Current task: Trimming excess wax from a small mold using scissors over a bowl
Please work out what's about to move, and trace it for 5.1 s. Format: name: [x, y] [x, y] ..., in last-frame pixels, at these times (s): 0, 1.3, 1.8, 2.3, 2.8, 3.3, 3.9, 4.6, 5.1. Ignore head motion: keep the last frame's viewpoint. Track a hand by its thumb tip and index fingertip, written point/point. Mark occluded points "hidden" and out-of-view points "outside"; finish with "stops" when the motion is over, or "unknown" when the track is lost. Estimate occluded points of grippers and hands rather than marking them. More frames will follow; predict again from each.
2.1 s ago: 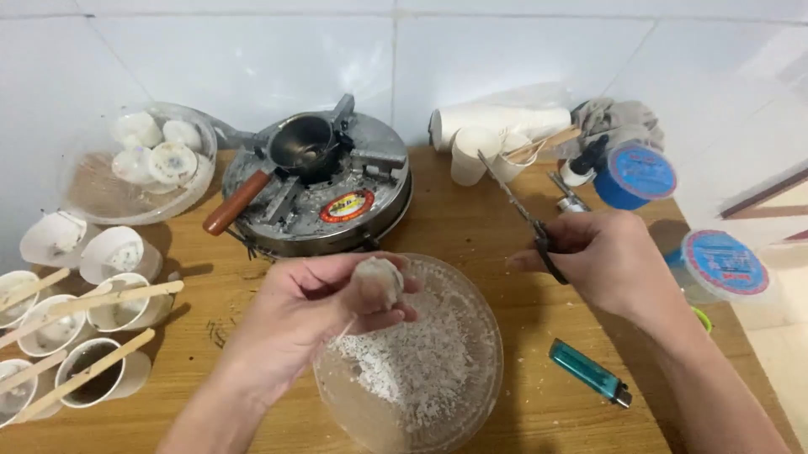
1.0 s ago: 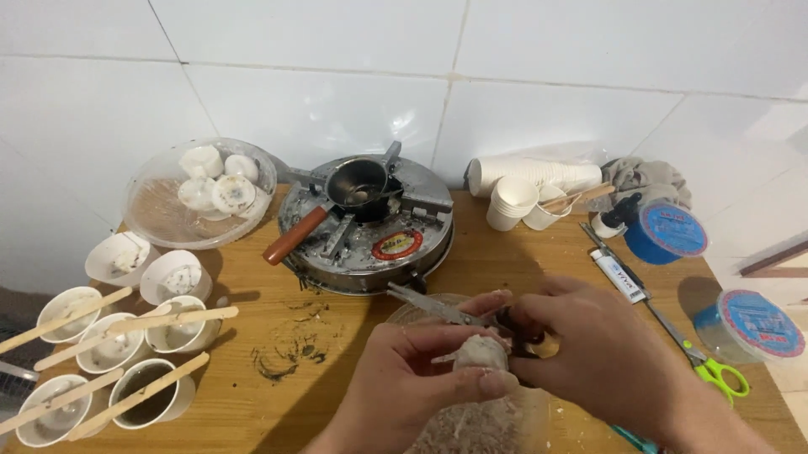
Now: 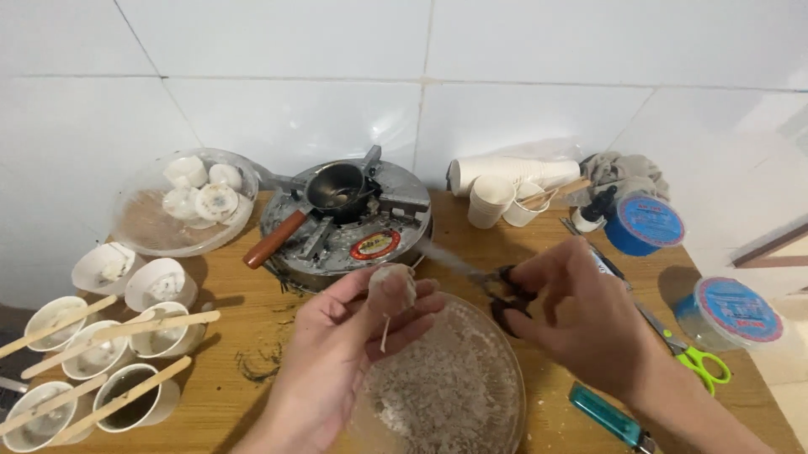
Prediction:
black-handled scissors: [484, 280] [509, 367] [499, 373] stops
small white molded wax candle: [393, 286] [435, 352] [440, 364] [443, 363] [437, 364] stops
left hand: [391, 278]/[412, 275] [443, 377]/[439, 327] [444, 385]/[431, 338] [448, 386]/[446, 341] [450, 387]/[443, 332] [437, 386]/[438, 334] [443, 380]/[438, 337] [451, 380]/[446, 339] [449, 381]/[443, 341]
right hand: [506, 317]/[529, 279] [494, 404]/[551, 355] [485, 390]/[552, 371] [482, 389]/[549, 370] [483, 383]/[555, 380] [489, 377]/[551, 378] [491, 378]/[559, 378] [485, 380]/[553, 378] [492, 378]/[560, 385]

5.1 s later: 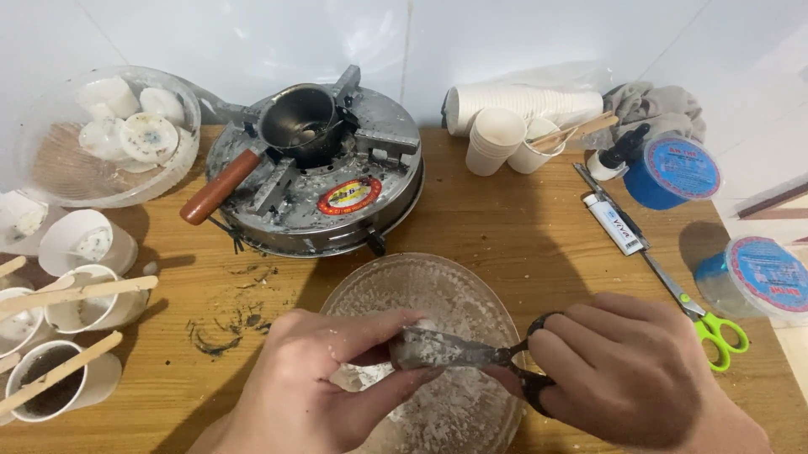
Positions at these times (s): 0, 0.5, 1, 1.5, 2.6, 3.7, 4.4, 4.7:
black-handled scissors: [494, 356] [491, 360] [490, 355] [498, 355] [486, 335] [461, 331] [478, 391] [485, 394]
small white molded wax candle: [417, 346] [418, 350] [424, 354] [425, 354] [436, 383] [432, 392] [430, 443] [440, 447]
left hand: [435, 372]/[428, 323] [436, 380]/[435, 324] [430, 379]/[437, 325] [443, 386]/[436, 323] [458, 430]/[465, 369] [447, 445]/[460, 373] outside/[450, 392] outside/[463, 408]
right hand: [487, 364]/[571, 374] [492, 364]/[564, 378] [480, 368]/[556, 359] [522, 353]/[591, 367] [491, 382]/[549, 354] [477, 339]/[530, 357] [500, 439]/[516, 409] outside/[521, 420]

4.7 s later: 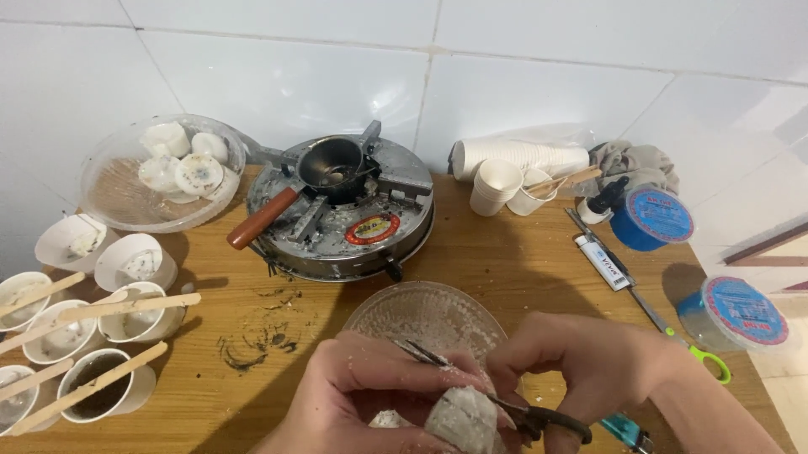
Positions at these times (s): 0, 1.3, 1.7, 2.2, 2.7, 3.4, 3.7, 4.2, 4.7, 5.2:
black-handled scissors: [492, 397] [515, 351] [515, 387] [525, 359] [499, 376] [496, 380] [494, 380] [489, 372] [476, 373] [480, 366]
small white molded wax candle: [462, 420] [443, 391] [449, 399] [436, 371] [431, 359] [432, 369] [436, 372] [427, 357] [423, 355] [420, 346]
left hand: [461, 444]/[479, 391] [443, 419]/[451, 379] [433, 420]/[458, 383] [458, 398]/[430, 395] [440, 383]/[434, 345] [445, 397]/[433, 357] [448, 393]/[431, 370] [443, 376]/[427, 352] [435, 375]/[416, 332] [439, 367]/[415, 330]
right hand: outside/[524, 424] [515, 391]/[578, 371] [509, 432]/[591, 388] [525, 407]/[590, 371] [500, 411]/[568, 385] [500, 389]/[568, 392] [485, 398]/[557, 388] [521, 369]/[563, 388] [455, 391]/[533, 391] [508, 363]/[553, 391]

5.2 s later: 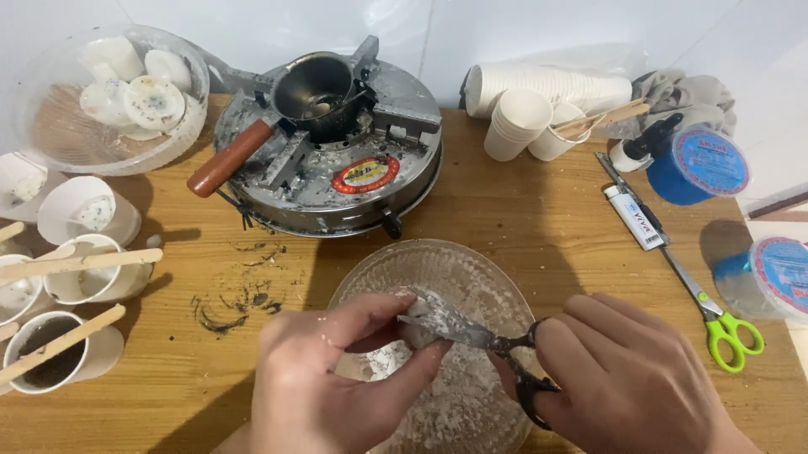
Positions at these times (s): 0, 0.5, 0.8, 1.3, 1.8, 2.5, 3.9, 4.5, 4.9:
black-handled scissors: [492, 342] [502, 351] [495, 345] [489, 350] [484, 344] [480, 355] [479, 352] [506, 342] [510, 346]
small white molded wax candle: [422, 320] [439, 338] [428, 327] [432, 332] [417, 322] [416, 321] [419, 319] [436, 321] [437, 329]
left hand: [444, 345]/[416, 302] [444, 371]/[435, 325] [445, 348]/[416, 308] [449, 361]/[427, 315] [438, 330]/[403, 293] [437, 326]/[400, 303] [440, 334]/[393, 302] [444, 356]/[433, 293] [446, 358]/[435, 307]
right hand: [526, 340]/[580, 376] [485, 368]/[568, 371] [507, 355]/[575, 378] [476, 366]/[557, 371] [488, 360]/[559, 379] [484, 367]/[550, 400] [474, 362]/[544, 392] [484, 367]/[563, 357] [492, 368]/[573, 358]

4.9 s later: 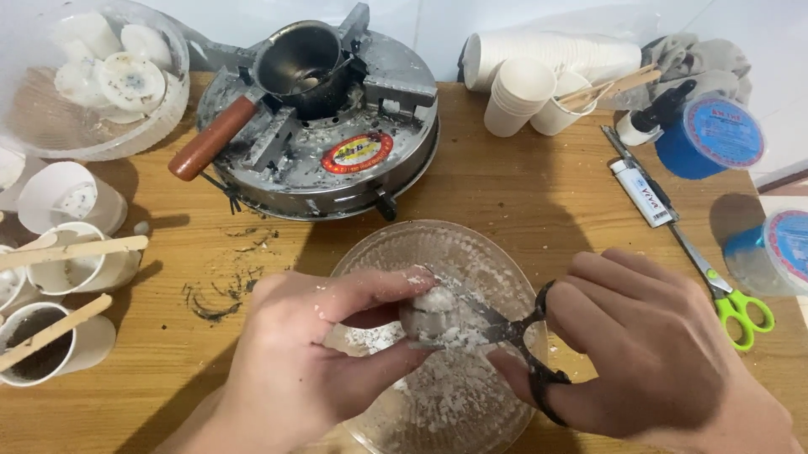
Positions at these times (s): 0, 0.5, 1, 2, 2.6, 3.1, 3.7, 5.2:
black-handled scissors: [508, 332] [505, 340] [506, 339] [498, 337] [501, 334] [507, 328] [516, 317] [507, 331]
small white molded wax candle: [429, 315] [428, 322] [430, 320] [430, 315] [429, 313] [428, 305] [429, 292] [441, 315]
left hand: [439, 345]/[426, 292] [446, 353]/[424, 304] [443, 352]/[428, 294] [443, 354]/[422, 299] [441, 341]/[424, 296] [434, 329]/[411, 285] [443, 344]/[436, 270] [458, 346]/[433, 322]
right hand: [488, 354]/[573, 343] [494, 349]/[579, 360] [484, 364]/[567, 350] [486, 358]/[558, 354] [482, 364]/[556, 347] [498, 350]/[580, 355] [497, 344]/[593, 352] [513, 339]/[582, 342]

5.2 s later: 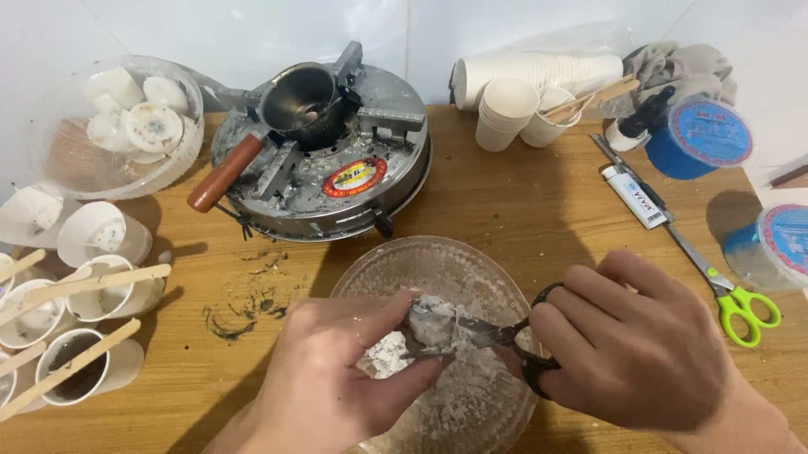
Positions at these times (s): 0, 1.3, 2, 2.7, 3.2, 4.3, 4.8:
small white molded wax candle: [432, 323] [416, 317] [421, 315] [428, 320] [426, 320] [423, 314] [418, 315]
left hand: [449, 352]/[425, 330] [436, 346]/[406, 296] [442, 346]/[409, 316] [450, 343]/[422, 333] [454, 346]/[413, 353] [428, 331]/[411, 287] [419, 325]/[402, 293]
right hand: [502, 343]/[569, 343] [520, 336]/[572, 355] [497, 345]/[562, 359] [497, 344]/[569, 364] [505, 347]/[560, 362] [495, 362]/[578, 353] [491, 362]/[570, 367]

